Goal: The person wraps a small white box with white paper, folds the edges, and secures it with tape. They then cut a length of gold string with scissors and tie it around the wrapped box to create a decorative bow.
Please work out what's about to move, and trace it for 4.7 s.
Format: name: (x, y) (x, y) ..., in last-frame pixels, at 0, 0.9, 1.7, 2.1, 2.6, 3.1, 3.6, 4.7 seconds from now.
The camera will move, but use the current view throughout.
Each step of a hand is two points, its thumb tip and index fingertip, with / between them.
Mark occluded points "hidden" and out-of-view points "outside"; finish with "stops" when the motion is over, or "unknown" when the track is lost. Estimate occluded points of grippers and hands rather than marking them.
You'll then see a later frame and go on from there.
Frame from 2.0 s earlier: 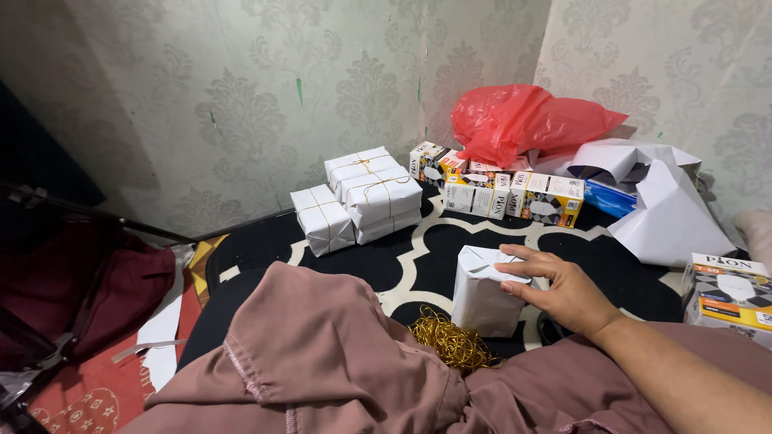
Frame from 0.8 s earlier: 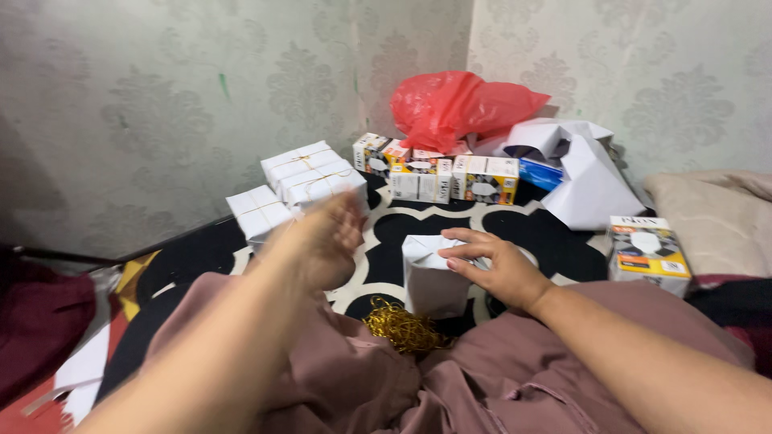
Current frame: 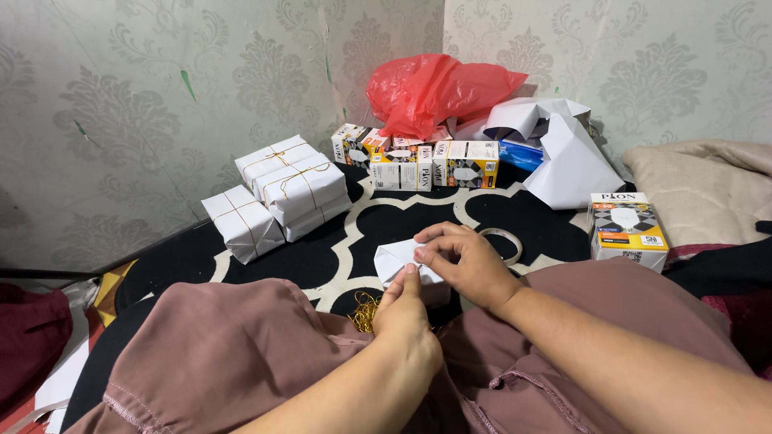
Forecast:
small white paper-wrapped box: (410, 266) (410, 265) (409, 263) (407, 264) (415, 270) (412, 270) (421, 266) (442, 280)
left hand: (407, 270)/(411, 269) (411, 268)/(416, 264) (420, 266)/(428, 269) (418, 260)/(425, 266) (419, 304)/(421, 304) (406, 285)/(406, 280) (434, 280)/(402, 204) (438, 320)/(459, 254)
right hand: (420, 256)/(420, 257) (420, 257)/(421, 256) (421, 260)/(430, 243) (419, 259)/(426, 247) (423, 248)/(430, 239) (420, 269)/(429, 247) (428, 286)/(429, 250) (442, 249)/(429, 260)

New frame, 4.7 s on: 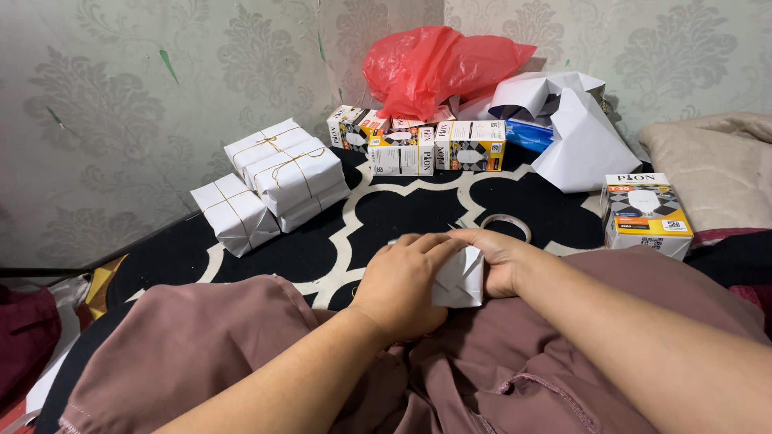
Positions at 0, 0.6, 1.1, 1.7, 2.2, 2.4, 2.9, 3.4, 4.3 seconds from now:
small white paper-wrapped box: (444, 272) (419, 246) (420, 245) (410, 252) stops
tangled bundle of gold string: (363, 306) (363, 306) (363, 306) (379, 305) (361, 228) (329, 202) (292, 181) (290, 219) (291, 191)
left hand: (440, 310)/(461, 242) (405, 227)/(420, 248) (393, 279)/(351, 255) (357, 287)/(353, 294) (348, 209)/(358, 203) (311, 182)/(313, 173) (255, 141)/(262, 130) (301, 144)/(314, 128) (225, 169)/(250, 149)
right hand: (444, 236)/(430, 248) (433, 214)/(419, 216) (443, 236)/(441, 244) (415, 295)/(427, 299) (420, 240)/(417, 251) (430, 226)/(420, 229) (403, 254)/(393, 270) (382, 187)/(379, 184) (452, 165)/(445, 173)

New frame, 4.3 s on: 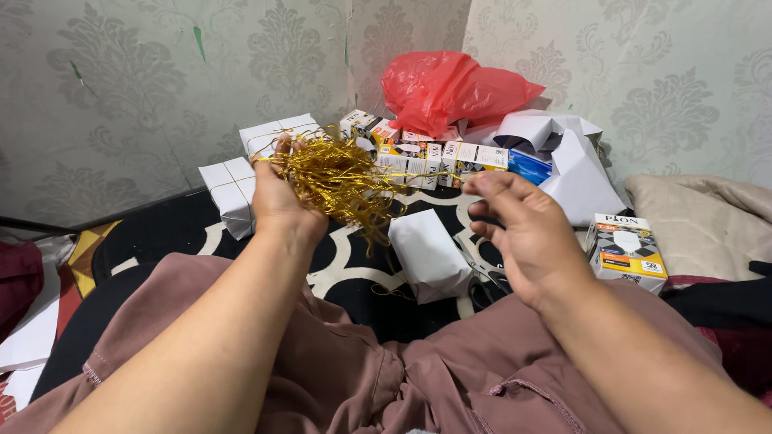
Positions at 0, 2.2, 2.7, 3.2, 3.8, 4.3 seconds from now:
tangled bundle of gold string: (333, 181) (111, 192) (69, 237) (99, 240) (187, 251) (230, 235)
left hand: (260, 151)/(287, 135) (77, 185)/(106, 179) (64, 260)/(82, 282) (321, 199)/(306, 185) (595, 166)/(564, 73) (296, 67)/(312, 87)

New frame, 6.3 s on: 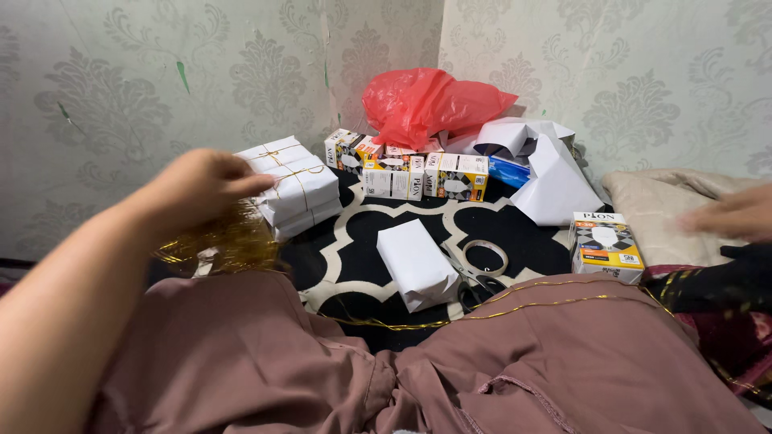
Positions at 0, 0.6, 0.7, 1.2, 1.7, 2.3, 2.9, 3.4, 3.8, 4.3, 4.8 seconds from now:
tangled bundle of gold string: (221, 241) (344, 292) (348, 295) (288, 251) (316, 283) (348, 322) (366, 332) (380, 332) (381, 327) (349, 310) (382, 330)
black-handled scissors: (470, 281) (470, 281) (470, 281) (470, 281) (470, 281) (473, 280) (482, 258) (464, 209) (489, 317) (416, 289) (401, 276)
left hand: (279, 182)/(263, 186) (410, 241)/(386, 244) (406, 247)/(385, 247) (345, 201)/(326, 209) (355, 200)/(358, 226) (365, 224)/(375, 245) (365, 232)/(374, 252) (366, 235)/(371, 247) (363, 231)/(369, 239) (375, 262)/(393, 261) (412, 284)/(413, 274)
right hand: (652, 190)/(703, 155) (502, 153)/(477, 171) (529, 142)/(516, 148) (738, 96)/(751, 120) (643, 163)/(618, 192) (490, 292)/(495, 280) (496, 274)/(499, 243) (506, 203)/(476, 210) (480, 343)/(471, 310) (434, 305)/(412, 300) (413, 277)/(394, 267)

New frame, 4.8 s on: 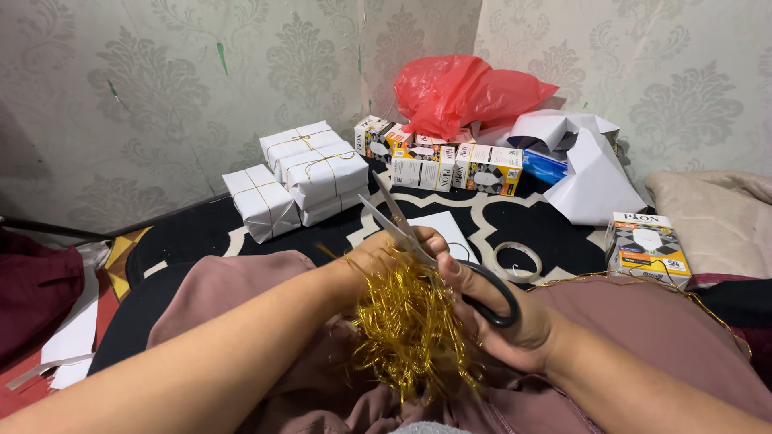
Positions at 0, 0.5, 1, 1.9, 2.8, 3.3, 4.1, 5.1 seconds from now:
small white paper-wrapped box: (443, 248) (443, 248) (443, 248) (443, 248) (434, 223) (422, 228) (427, 240) (427, 240)
tangled bundle of gold string: (408, 319) (218, 209) (228, 223) (243, 247) stops
black-handled scissors: (437, 263) (550, 208) (568, 269) (523, 215) stops
length of gold string: hidden (491, 308) (491, 308) (464, 191) (411, 207) (386, 267) (396, 239) (464, 211)
left hand: (441, 274)/(442, 264) (239, 143)/(244, 156) (359, 143)/(364, 165) (407, 201)/(414, 206) (378, 221)/(383, 226) (358, 277)/(361, 286) (385, 226)/(385, 240) (419, 182)/(428, 197)
right hand: (446, 266)/(425, 256) (539, 216)/(547, 222) (567, 274)/(585, 270) (519, 176)/(513, 187) (431, 258)/(454, 237) (431, 231)/(426, 242) (452, 243)/(455, 255) (485, 190)/(487, 210)

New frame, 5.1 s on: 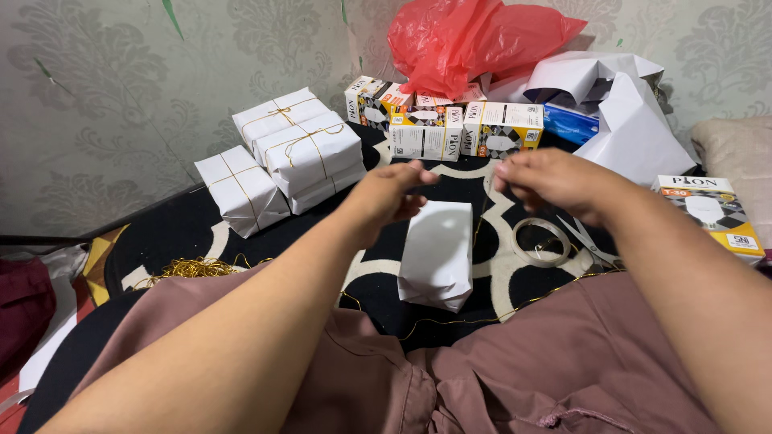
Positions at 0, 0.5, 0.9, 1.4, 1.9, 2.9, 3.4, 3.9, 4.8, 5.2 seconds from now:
small white paper-wrapped box: (437, 254) (452, 260) (453, 257) (449, 258) (451, 260) (453, 264) stops
length of gold string: (480, 219) (475, 200) (460, 184) (443, 200) (446, 192) (455, 202) (452, 210) stops
left hand: (418, 164)/(430, 182) (476, 205)/(477, 216) (447, 175)/(460, 190) (440, 177)/(452, 184) (448, 183)/(456, 192) (459, 191)/(464, 196) (454, 220)/(442, 221) (453, 215)/(436, 218) (441, 210)/(431, 211) (443, 208)/(426, 209)
right hand: (502, 170)/(505, 194) (475, 153)/(470, 180) (466, 172)/(476, 168) (440, 210)/(448, 205) (449, 201)/(440, 207) (461, 195)/(457, 203) (456, 201)/(454, 208) (450, 208)/(446, 200) (447, 222)/(451, 234) (458, 215)/(460, 212)

